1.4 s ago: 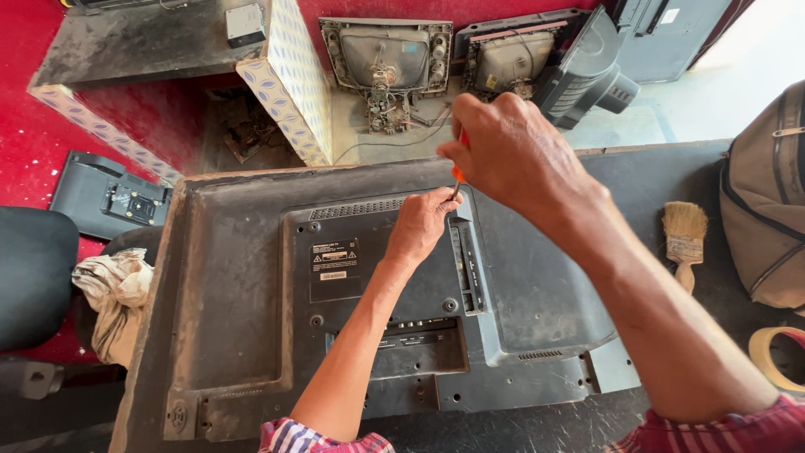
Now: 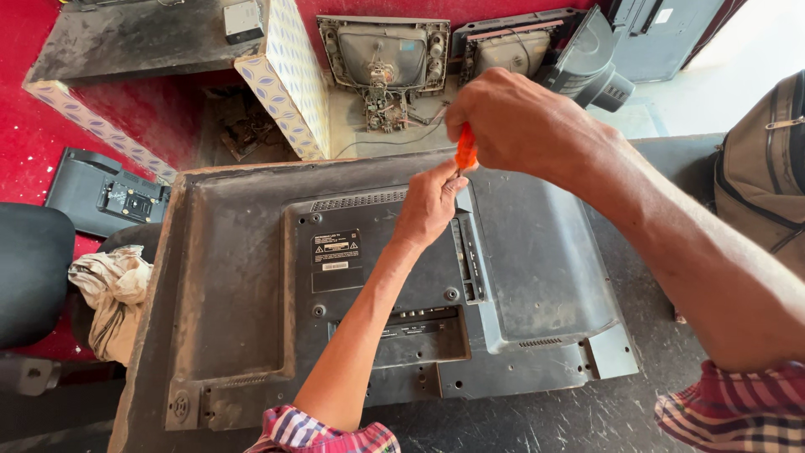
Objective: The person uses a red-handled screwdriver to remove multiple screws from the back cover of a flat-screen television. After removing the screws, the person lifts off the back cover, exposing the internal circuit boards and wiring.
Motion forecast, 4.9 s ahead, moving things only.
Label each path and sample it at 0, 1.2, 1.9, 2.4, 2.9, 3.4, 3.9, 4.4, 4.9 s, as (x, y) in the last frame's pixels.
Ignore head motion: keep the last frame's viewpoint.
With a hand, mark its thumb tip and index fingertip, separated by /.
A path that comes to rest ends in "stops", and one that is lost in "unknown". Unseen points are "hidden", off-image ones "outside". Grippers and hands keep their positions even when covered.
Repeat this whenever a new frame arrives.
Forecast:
red-handled screwdriver: (465, 154) (466, 156) (462, 152) (461, 149) (460, 145) (472, 142) (473, 146) (466, 150) (475, 138)
left hand: (466, 173)/(468, 164) (473, 182)/(468, 168) (473, 180)/(469, 160) (471, 185)/(449, 176) (472, 174)/(461, 172) (449, 187)/(466, 156) (430, 215)/(458, 169) (428, 218)/(455, 170) (453, 209)/(457, 172)
right hand: (467, 139)/(452, 127) (462, 151)/(468, 131) (453, 146)/(456, 118) (453, 146)/(449, 119) (463, 134)/(452, 112) (488, 116)/(465, 105) (484, 125)/(465, 110) (478, 130)/(459, 118) (493, 116)/(468, 98)

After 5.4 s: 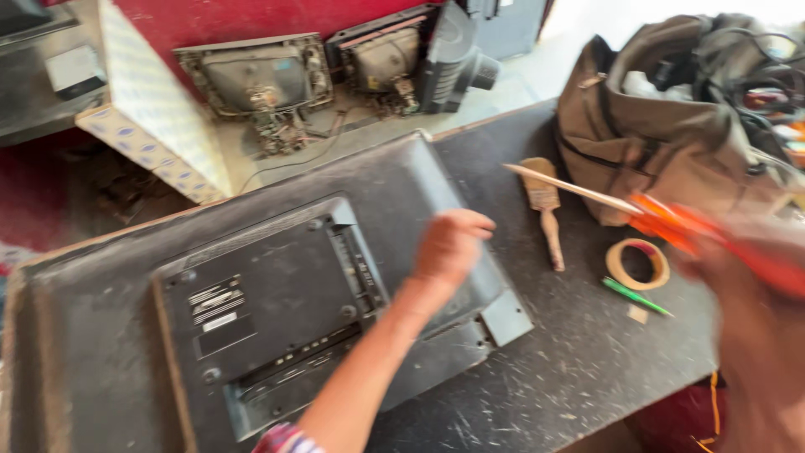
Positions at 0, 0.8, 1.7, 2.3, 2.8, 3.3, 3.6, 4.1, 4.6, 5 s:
red-handled screwdriver: (654, 216) (793, 399) (547, 283) stops
left hand: (476, 229)/(488, 225) (621, 245)/(638, 227) outside outside outside outside outside outside outside (271, 435)/(256, 402)
right hand: (650, 239)/(659, 216) (775, 381)/(787, 378) (447, 387)/(434, 326) (442, 392)/(426, 329) (444, 389)/(423, 328) (442, 390)/(419, 327) (442, 386)/(421, 328) (446, 382)/(433, 323) (445, 388)/(429, 322) (422, 406)/(367, 360)

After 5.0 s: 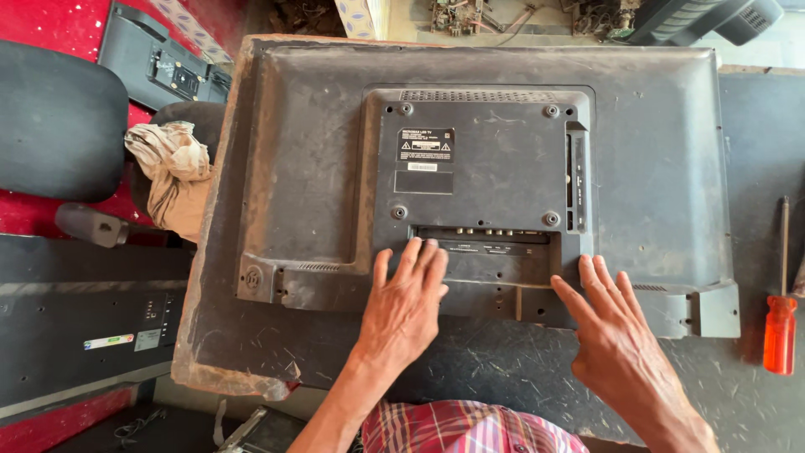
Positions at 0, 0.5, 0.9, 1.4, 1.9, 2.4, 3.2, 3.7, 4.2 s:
red-handled screwdriver: (781, 297) (781, 297) (781, 297) (781, 297) hidden hidden outside (680, 408) (402, 344)
left hand: (443, 289)/(441, 254) (485, 298)/(484, 272) (470, 293)/(490, 271) (412, 326)/(391, 261) (343, 325)/(344, 261) (344, 314)/(340, 269) (351, 315)/(353, 254) (423, 326)/(425, 258) (381, 327)/(404, 288)
right hand: (589, 341)/(557, 273) (556, 334)/(554, 274) (559, 334)/(555, 275) (548, 333)/(564, 270) (564, 332)/(603, 266) (623, 325)/(657, 284) outside outside (435, 351)/(474, 311)

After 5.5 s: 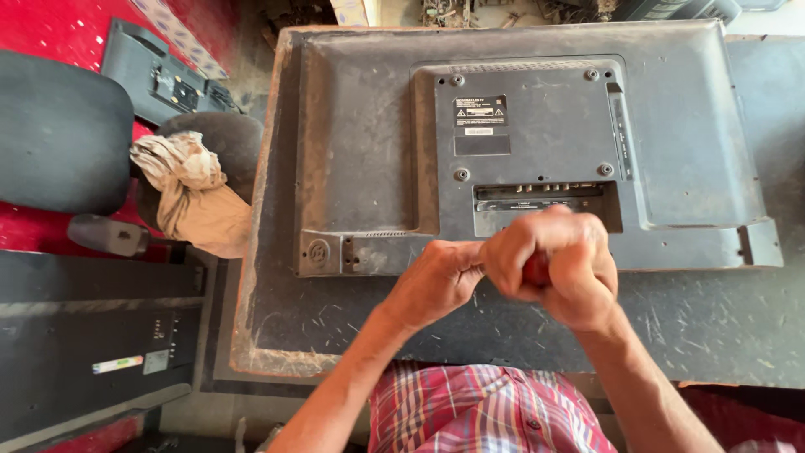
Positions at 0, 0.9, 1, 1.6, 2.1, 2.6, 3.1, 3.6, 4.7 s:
red-handled screwdriver: (533, 267) (522, 263) (524, 263) (515, 257) (520, 253) (513, 251) (519, 250) (561, 242) (538, 239)
left hand: (493, 263)/(507, 249) (500, 260)/(507, 248) (503, 263)/(506, 251) (496, 261)/(498, 246) (509, 261)/(506, 242) (506, 263)/(496, 239) (506, 262)/(500, 239) (460, 249)/(487, 220) (459, 280)/(462, 215)
right hand: (562, 213)/(495, 253) (505, 260)/(534, 227) (510, 258)/(528, 218) (501, 260)/(500, 197) (495, 253)/(502, 194) (499, 252)/(503, 193) (497, 253)/(504, 190) (555, 223)/(575, 155) (526, 225)/(535, 168)

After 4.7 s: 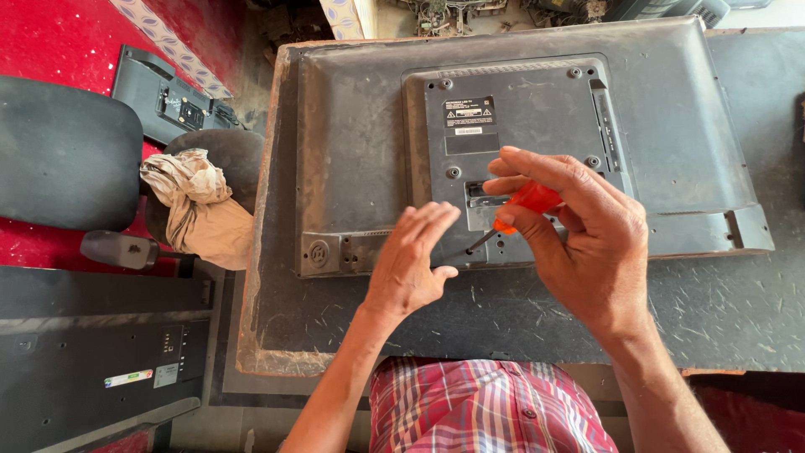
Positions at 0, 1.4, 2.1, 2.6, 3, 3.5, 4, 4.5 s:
red-handled screwdriver: (512, 216) outside outside stops
black plastic TV back cover: (528, 169) (550, 154) (583, 139) (588, 124) (604, 99) (605, 71) (587, 88) (592, 44)
left hand: (454, 273)/(453, 210) (432, 272)/(424, 219) (415, 271)/(407, 211) (415, 265)/(409, 201) (404, 240)/(398, 163) (393, 185)/(389, 115) (391, 185)/(386, 112) (374, 134)/(371, 53)
right hand: (503, 207)/(506, 152) outside (714, 291)/(794, 258) (676, 250)/(699, 184) (718, 236)/(739, 148) (764, 180)/(776, 81) (761, 183)/(772, 82) (793, 140)/(794, 36)

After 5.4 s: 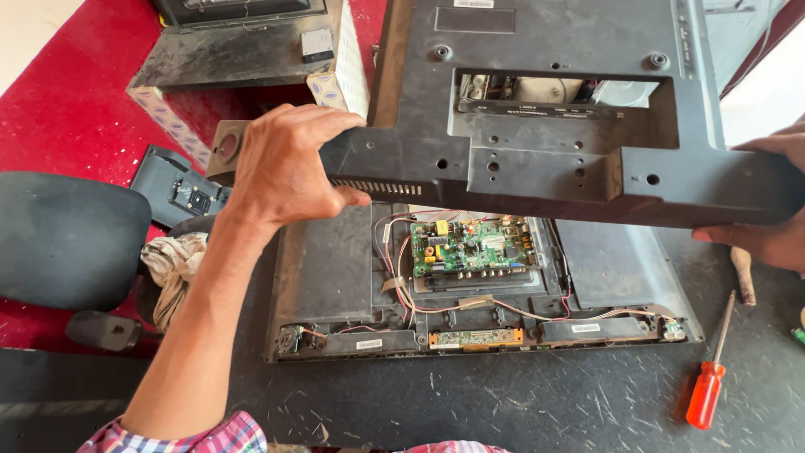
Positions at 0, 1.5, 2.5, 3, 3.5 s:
black plastic TV back cover: (553, 82) (596, 112) (494, 288) (494, 279) (500, 265)
left hand: (361, 200)/(354, 126) (447, 151)/(461, 131) (437, 225)/(453, 217) (435, 226)/(449, 221) (453, 220)/(467, 215)
right hand: (698, 236)/(705, 183) (702, 272)/(751, 259) (676, 309)/(670, 288) (686, 306)/(680, 278) (713, 311)/(715, 282)

